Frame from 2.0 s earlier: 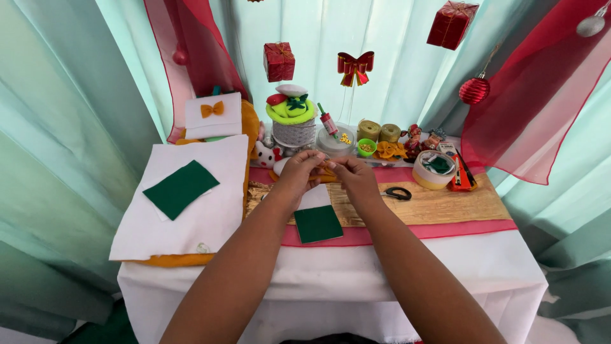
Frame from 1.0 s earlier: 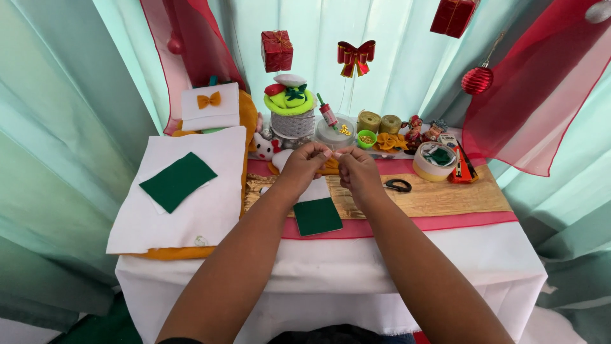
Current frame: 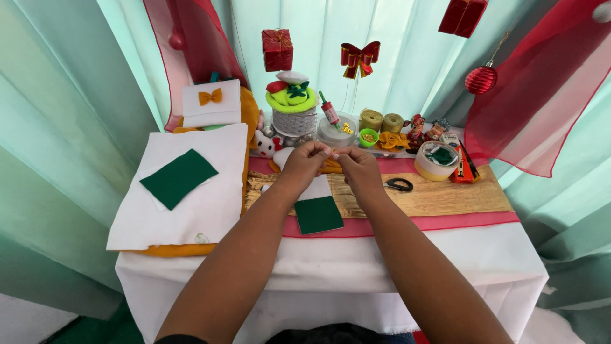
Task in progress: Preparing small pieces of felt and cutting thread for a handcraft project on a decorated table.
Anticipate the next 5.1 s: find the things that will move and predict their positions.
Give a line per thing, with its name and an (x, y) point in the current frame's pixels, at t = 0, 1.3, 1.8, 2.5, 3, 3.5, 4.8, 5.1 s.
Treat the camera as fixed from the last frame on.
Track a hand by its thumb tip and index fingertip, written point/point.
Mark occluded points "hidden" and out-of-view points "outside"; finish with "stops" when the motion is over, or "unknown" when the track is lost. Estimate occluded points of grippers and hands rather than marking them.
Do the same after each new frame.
thin white thread: (333, 153) (335, 150) (333, 154) (331, 155) (333, 154) (332, 150) (321, 152) (321, 153)
left hand: (328, 151)/(330, 153) (330, 153)/(331, 149) (328, 153)/(329, 152) (329, 152)/(328, 152) (329, 152)/(327, 155) (325, 147)/(327, 150) (312, 141)/(318, 144) (311, 141)/(317, 145)
right hand: (337, 156)/(332, 152) (337, 150)/(336, 149) (334, 154)/(332, 152) (332, 153)/(331, 153) (335, 153)/(332, 154) (338, 152)/(337, 153) (331, 162)/(327, 162) (330, 164)/(325, 165)

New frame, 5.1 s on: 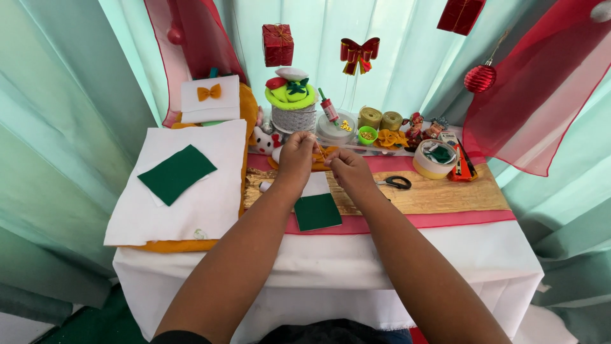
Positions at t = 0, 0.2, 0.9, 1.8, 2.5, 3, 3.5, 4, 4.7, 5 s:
thin white thread: (321, 150) (322, 152) (334, 146) (332, 151) (332, 150) (329, 154) (329, 157) (333, 155) stops
left hand: (311, 138)/(317, 142) (311, 139)/(317, 142) (328, 149)/(328, 145) (330, 146)/(332, 145) (327, 145)/(330, 145) (326, 150)/(328, 146) (321, 154)/(327, 139) (326, 154)/(332, 138) (333, 154)/(334, 148) (330, 152)/(332, 149)
right hand: (330, 162)/(325, 163) (329, 163)/(324, 164) (341, 147)/(341, 146) (334, 154)/(332, 150) (334, 152)/(329, 148) (331, 159)/(334, 148) (331, 163)/(330, 155) (336, 156)/(337, 153) (336, 149)/(338, 148) (336, 150)/(337, 149)

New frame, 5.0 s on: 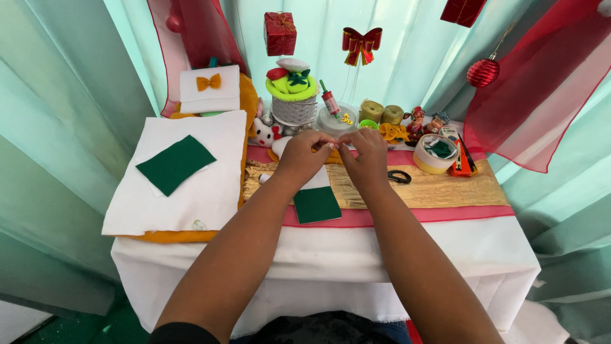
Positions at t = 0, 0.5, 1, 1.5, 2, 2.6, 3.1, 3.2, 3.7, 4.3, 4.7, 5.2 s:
black-handled scissors: (397, 177) (397, 177) (397, 177) (397, 177) (397, 177) (397, 177) (397, 177) (397, 177) (397, 177) (397, 177) (380, 176) (386, 178)
thin white thread: (336, 144) (332, 147) (331, 144) (329, 136) (334, 134) (336, 133) (334, 133) (332, 133) (325, 151) (325, 142) stops
left hand: (332, 145)/(334, 142) (331, 148)/(329, 147) (327, 144)/(328, 147) (319, 136)/(322, 141) (319, 136)/(322, 142) (320, 135)/(322, 140) (319, 134)/(322, 138) (318, 134)/(321, 137) (322, 132)/(326, 132) (322, 142)/(326, 132) (318, 142)/(325, 136) (317, 143)/(325, 134)
right hand: (338, 143)/(339, 142) (335, 148)/(335, 147) (332, 147)/(334, 142) (339, 140)/(339, 140) (347, 134)/(348, 135) (350, 133)/(350, 133) (346, 135)/(347, 135) (345, 136)/(346, 136) (328, 165)/(325, 163) (378, 185)/(378, 163) (384, 190)/(379, 172) (395, 189)/(387, 174)

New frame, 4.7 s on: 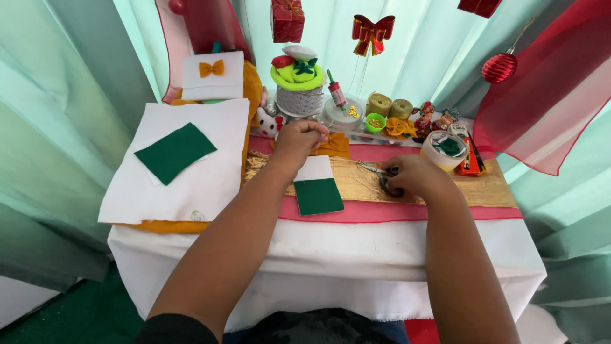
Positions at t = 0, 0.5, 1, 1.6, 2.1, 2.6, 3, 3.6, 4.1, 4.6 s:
black-handled scissors: (384, 175) (391, 177) (371, 164) (369, 167) (387, 162) (405, 174) stops
thin white thread: (325, 137) (323, 137) (333, 143) (337, 148) (332, 142) (343, 137) (340, 148) (342, 139) (333, 141) (338, 135)
left hand: (321, 136)/(329, 131) (320, 137)/(329, 128) (326, 147)/(338, 134) (335, 153)/(347, 138) (329, 146)/(339, 132) (334, 149)/(344, 134) (334, 153)/(346, 142) (338, 135)/(345, 149) (333, 129)/(337, 134) (332, 134)/(334, 134)
right hand: (388, 188)/(383, 169) (398, 188)/(391, 171) (374, 174)/(368, 156) (374, 176)/(365, 160) (389, 171)/(387, 155) (357, 135)/(356, 131) (347, 141)/(345, 144) (343, 136)/(341, 136) (336, 149)/(334, 147) (344, 139)/(342, 137)

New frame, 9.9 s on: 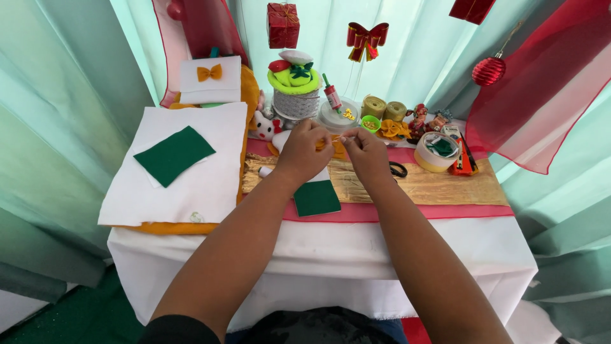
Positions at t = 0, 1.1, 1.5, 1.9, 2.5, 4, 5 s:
black-handled scissors: (396, 170) (396, 170) (396, 170) (396, 170) (396, 170) (352, 155) (351, 157)
thin white thread: (337, 138) (332, 135) (330, 136) (328, 138) (320, 135) (318, 141) (317, 143)
left hand: (331, 144)/(329, 145) (323, 132)/(323, 133) (317, 129)/(318, 130) (316, 129)/(317, 130) (317, 126)/(317, 125) (317, 134)/(319, 134) (318, 136)/(319, 136)
right hand: (344, 139)/(341, 137) (351, 142)/(344, 134) (352, 147)/(342, 139) (348, 151)/(338, 143) (361, 150)/(358, 144) (360, 167)/(359, 153) (361, 167)/(360, 156)

